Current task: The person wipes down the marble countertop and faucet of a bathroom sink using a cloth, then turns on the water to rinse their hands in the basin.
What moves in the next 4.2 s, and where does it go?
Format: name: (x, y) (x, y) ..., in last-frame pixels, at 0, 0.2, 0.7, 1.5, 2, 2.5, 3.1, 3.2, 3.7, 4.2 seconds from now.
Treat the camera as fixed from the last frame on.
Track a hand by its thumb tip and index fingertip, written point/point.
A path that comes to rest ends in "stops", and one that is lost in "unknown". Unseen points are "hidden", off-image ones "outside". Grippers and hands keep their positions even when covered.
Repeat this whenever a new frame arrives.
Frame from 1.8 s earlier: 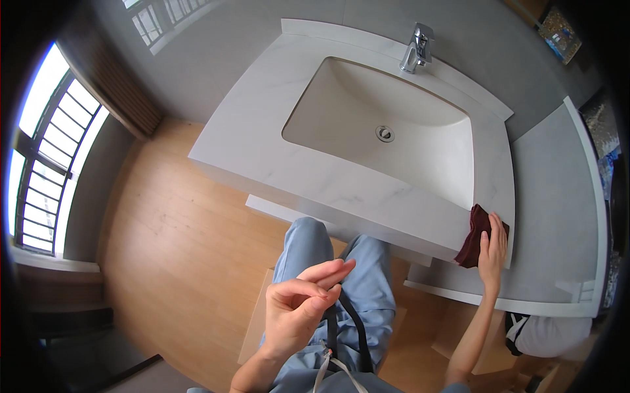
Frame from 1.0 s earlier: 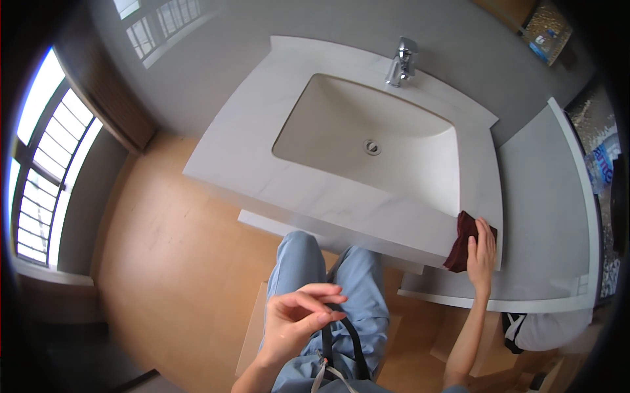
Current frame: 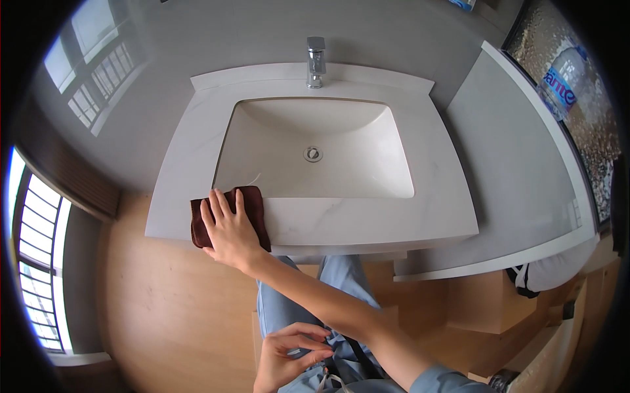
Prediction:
dark maroon cloth: (229, 219) (230, 220) (421, 221) (342, 222) (246, 218) stops
left hand: (331, 353)/(327, 349) (336, 358)/(328, 351) (336, 336)/(338, 352) (362, 378)/(376, 373) outside unknown
right hand: (206, 248)/(207, 201) (213, 249)/(206, 206) (418, 224)/(421, 199) (319, 229)/(331, 193) (223, 224)/(228, 191) (223, 222)/(229, 191) (223, 224)/(229, 192) (224, 223)/(230, 191) (222, 225)/(227, 193) (220, 226)/(224, 195)

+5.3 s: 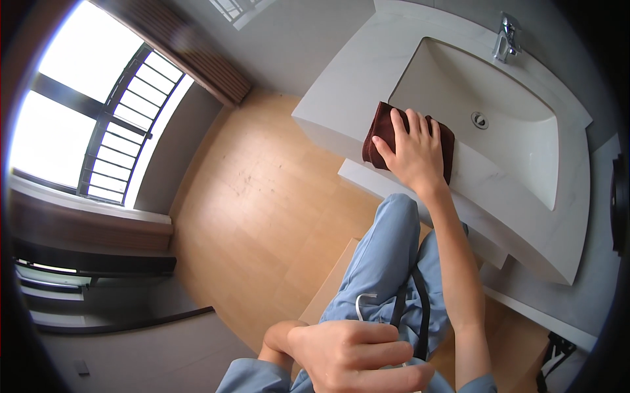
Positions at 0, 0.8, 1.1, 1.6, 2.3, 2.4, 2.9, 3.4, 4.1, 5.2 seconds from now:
dark maroon cloth: (408, 142) (408, 142) (408, 142) (408, 143) (408, 142) (408, 143) (407, 143) (407, 144) (439, 158) hidden
right hand: (379, 137)/(398, 112) (379, 137)/(398, 112) (379, 137)/(398, 111) (379, 137)/(398, 111) (378, 137)/(397, 111) (378, 137)/(397, 111) (376, 138)/(396, 112) (377, 138)/(396, 113) (413, 157)/(429, 127) unknown

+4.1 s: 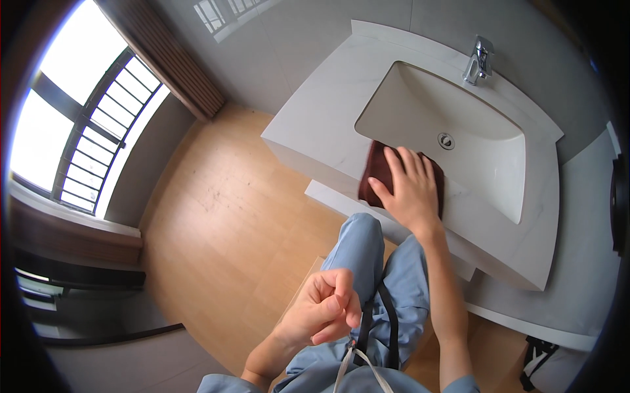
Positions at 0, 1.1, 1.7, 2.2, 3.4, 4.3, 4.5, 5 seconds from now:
dark maroon cloth: (402, 180) hidden (512, 245) (511, 245) hidden (509, 247) (478, 228) (360, 159)
left hand: (326, 287)/(331, 303) (303, 304)/(336, 311) (321, 321)/(354, 330) (362, 312)/(374, 326) (396, 290)/(395, 283) (381, 282)/(376, 295) (366, 262)/(365, 287) (342, 267)/(343, 265)

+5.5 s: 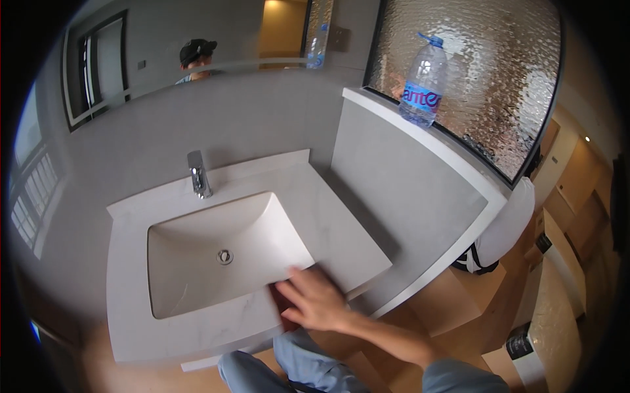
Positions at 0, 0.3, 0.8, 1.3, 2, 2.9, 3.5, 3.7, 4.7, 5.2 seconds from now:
dark maroon cloth: (303, 299) (350, 270) (312, 224) (311, 248) (235, 326) (315, 297) (290, 205) (289, 197) (300, 195) (300, 195)
right hand: (288, 311)/(286, 283) (352, 259)/(349, 241) (316, 203)/(319, 189) (319, 227)/(321, 210) (242, 319)/(240, 287) (327, 279)/(324, 257) (295, 194)/(304, 181) (291, 196)/(301, 183) stops

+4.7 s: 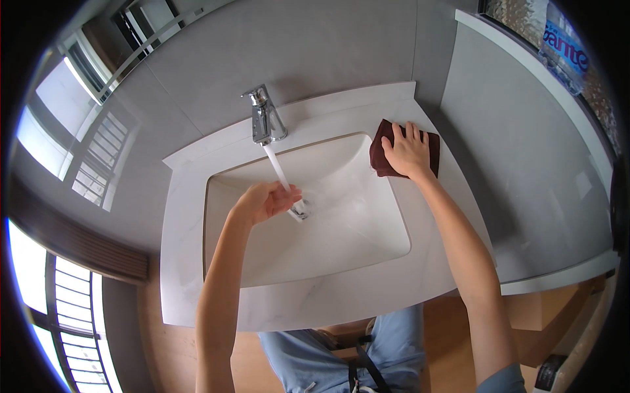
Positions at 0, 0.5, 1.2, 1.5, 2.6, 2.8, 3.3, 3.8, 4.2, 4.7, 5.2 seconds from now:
dark maroon cloth: (404, 150) (404, 151) (400, 150) (400, 150) (308, 331) (222, 321) (240, 338) (183, 316) (175, 255) (173, 321) (186, 289)
left hand: (280, 182)/(294, 187) (291, 186)/(302, 191) (306, 180)/(308, 191) (301, 171)/(305, 183) (224, 217)/(200, 204) (200, 274)/(188, 257) (183, 315)/(173, 305) (192, 317)/(178, 302) (198, 320)/(177, 308) (214, 322)/(208, 313) (205, 274)/(183, 266)
right hand: (385, 139)/(397, 124) (386, 139)/(399, 124) (393, 123)/(393, 111) (247, 99)/(256, 83) (315, 299)/(309, 266) (222, 316)/(210, 286) (265, 323)/(245, 299) (214, 315)/(195, 299) (178, 259)/(170, 242) (316, 353)/(300, 352) (398, 372)/(398, 363)

